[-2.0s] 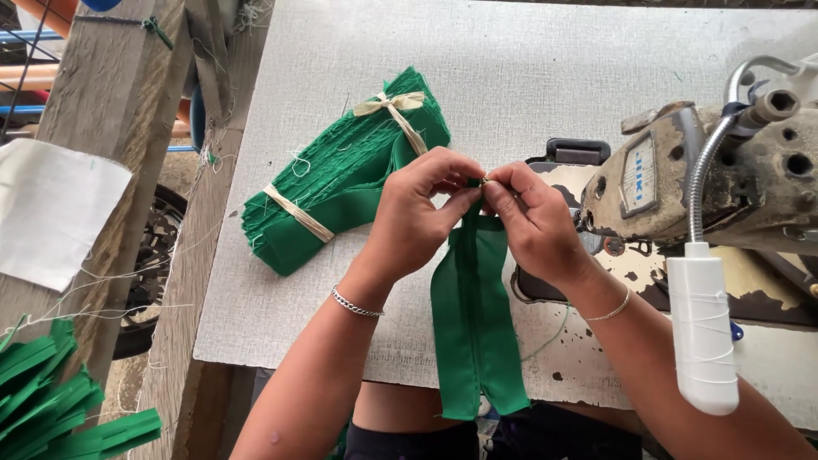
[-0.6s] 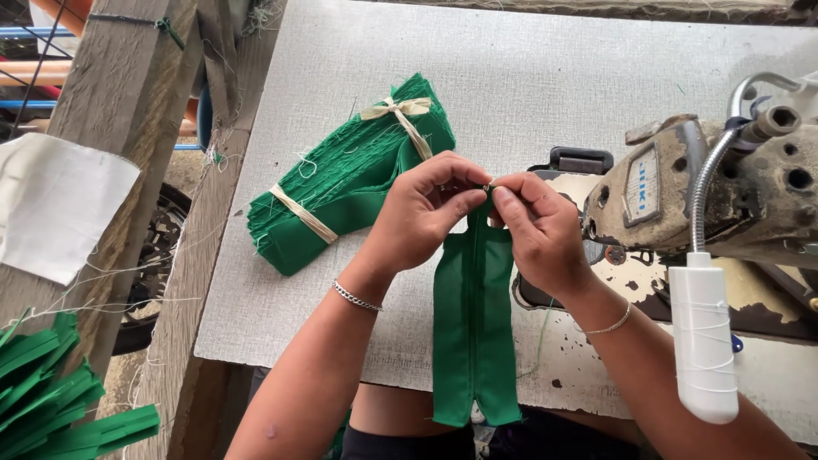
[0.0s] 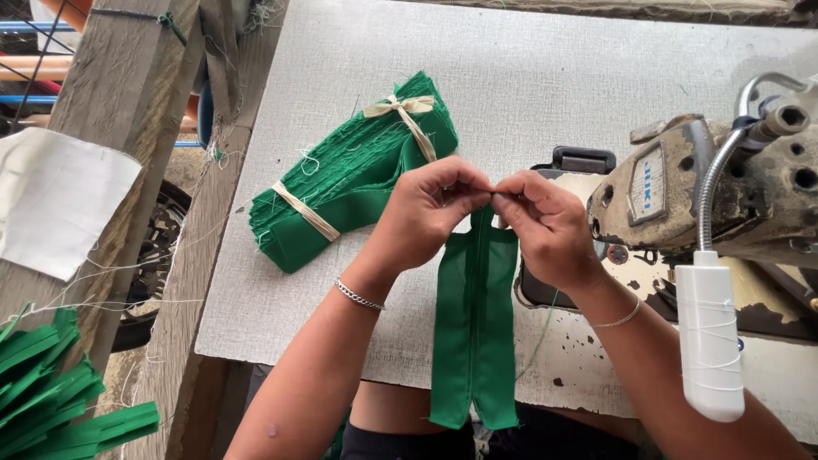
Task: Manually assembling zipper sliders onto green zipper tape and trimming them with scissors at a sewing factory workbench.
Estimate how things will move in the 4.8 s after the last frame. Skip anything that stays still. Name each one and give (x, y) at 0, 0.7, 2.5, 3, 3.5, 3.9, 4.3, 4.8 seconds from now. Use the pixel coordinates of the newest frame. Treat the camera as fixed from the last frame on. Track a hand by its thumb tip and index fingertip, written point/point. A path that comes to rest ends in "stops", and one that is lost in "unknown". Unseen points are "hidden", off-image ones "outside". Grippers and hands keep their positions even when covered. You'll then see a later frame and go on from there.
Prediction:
green zipper panel: (474, 319) (474, 316) (639, 319) (661, 316) (698, 281) (696, 265) (716, 281) (729, 283)
left hand: (489, 197)/(494, 187) (476, 193)/(481, 167) (492, 371)/(484, 362) (568, 389)/(551, 371) (604, 259)/(585, 253) (596, 243)/(591, 237) (620, 264)/(609, 260) (648, 284)/(614, 280)
right hand: (499, 194)/(494, 194) (480, 203)/(478, 186) (520, 416)/(527, 404) (577, 403)/(579, 403) (611, 276)/(605, 277) (619, 254)/(614, 261) (624, 267)/(622, 276) (625, 276)/(621, 289)

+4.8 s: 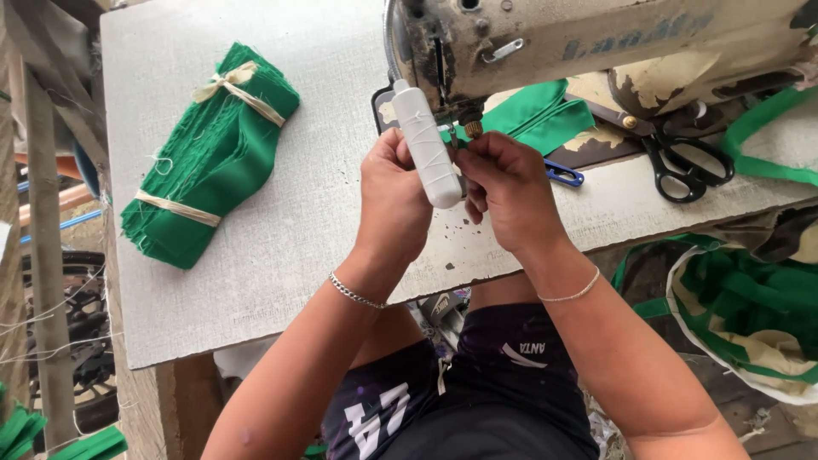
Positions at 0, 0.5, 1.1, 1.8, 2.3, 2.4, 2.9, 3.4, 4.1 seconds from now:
green zipper panel: (521, 125) (518, 125) (516, 131) (469, 183) (478, 187) (453, 257) (275, 270) (256, 284) (276, 266)
silver zipper slider: hidden hidden hidden hidden (477, 187) (448, 250) (289, 270) (260, 279) (297, 254)
left hand: (458, 150)/(432, 157) (451, 152)/(435, 155) (464, 176)/(431, 179) (433, 275)/(406, 267) (399, 246)/(407, 230) (412, 256)/(432, 233) (237, 310)/(231, 257) (304, 331)/(264, 270) (310, 350)/(251, 272)
right hand: (459, 156)/(461, 168) (458, 155)/(456, 165) (455, 178)/(450, 194) (447, 225)/(443, 247) (446, 259)/(452, 286) (423, 337)/(429, 336) (418, 257)/(439, 262) (395, 325)/(370, 248) (398, 322)/(374, 240)

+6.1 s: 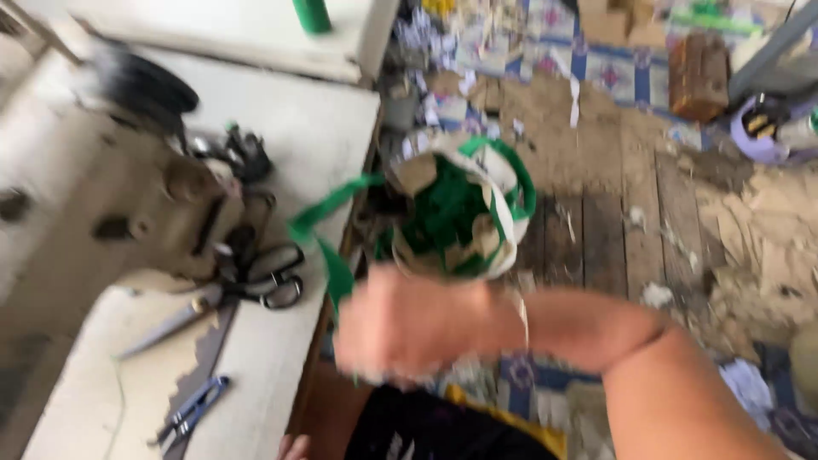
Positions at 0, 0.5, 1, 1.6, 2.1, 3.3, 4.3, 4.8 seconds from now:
green fabric strip: (337, 284) outside outside outside outside outside outside outside
right hand: (352, 339)/(367, 346) outside/(256, 450) outside/(210, 449) outside outside outside outside outside

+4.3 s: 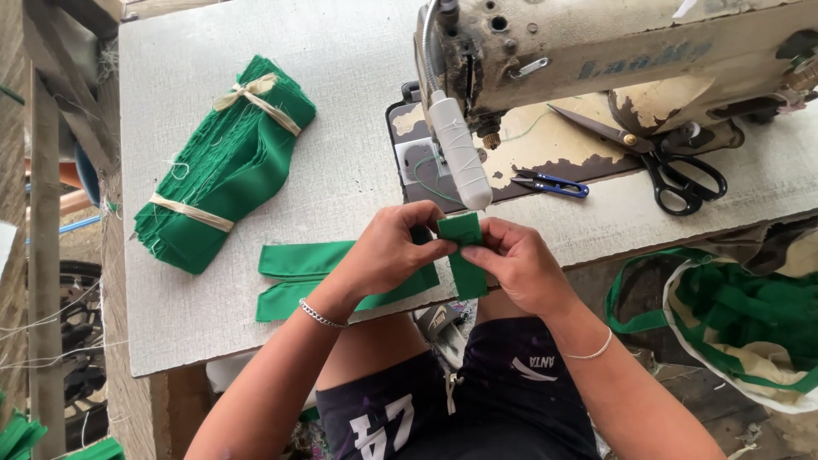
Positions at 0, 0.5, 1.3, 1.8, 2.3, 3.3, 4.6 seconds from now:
left hand: (452, 247)/(449, 232) (451, 244)/(454, 231) (451, 238)/(452, 230) (451, 240)/(454, 231) (458, 240)/(459, 231) (439, 235)/(438, 227) (439, 246)/(438, 246)
right hand: (460, 251)/(454, 242) (469, 246)/(461, 236) (468, 238)/(463, 229) (469, 238)/(464, 230) (475, 237)/(467, 225) (459, 233)/(463, 235) (458, 259)/(451, 221)

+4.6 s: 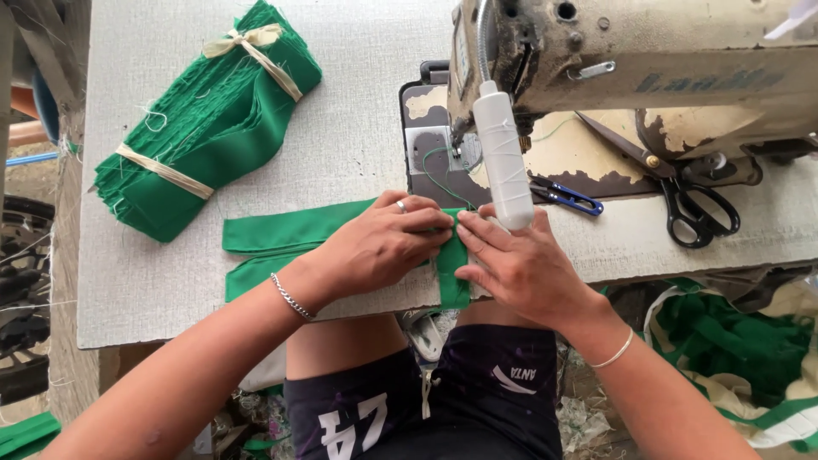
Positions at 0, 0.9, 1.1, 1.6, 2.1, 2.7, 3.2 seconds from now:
green zipper panel: (313, 243) (316, 203) (316, 197) (311, 193) (313, 174) stops
green fabric strip: (452, 262) (453, 246) (455, 245) (454, 244) (454, 233) (454, 203) (455, 180)
left hand: (444, 245)/(441, 244) (446, 223)/(442, 211) (447, 217)/(444, 203) (441, 222)/(445, 196) (439, 197)/(442, 178) (435, 180)/(433, 179) (420, 165)/(414, 180)
right hand: (459, 260)/(457, 218) (475, 214)/(470, 188) (528, 164)/(492, 168) (472, 244)/(461, 195) (482, 227)/(470, 174) (468, 227)/(465, 187) (462, 236)/(458, 181)

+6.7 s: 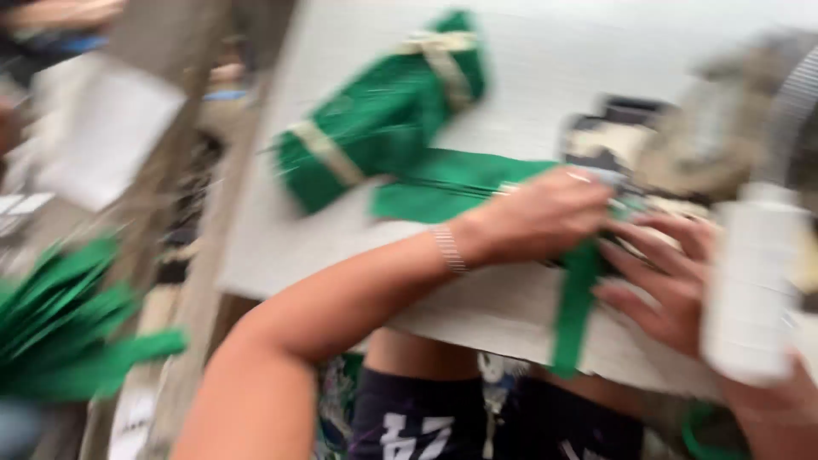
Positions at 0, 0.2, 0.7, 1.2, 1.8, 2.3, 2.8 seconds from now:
green zipper panel: (467, 187) (462, 181) (474, 174) (484, 211) (454, 169) (475, 182) (470, 183)
green fabric strip: (575, 300) (582, 288) (596, 284) (595, 282) (595, 290) stops
left hand: (596, 235)/(604, 234) (607, 210)/(596, 212) (630, 189)/(623, 184) (620, 180)/(616, 185) (593, 220)/(621, 214) (619, 215)/(610, 220) (620, 216)/(607, 221)
right hand: (607, 291)/(616, 253) (606, 293)/(612, 246) (660, 255)/(662, 209) (607, 294)/(617, 247) (605, 290)/(620, 243) (629, 284)/(634, 237) (627, 295)/(634, 234)

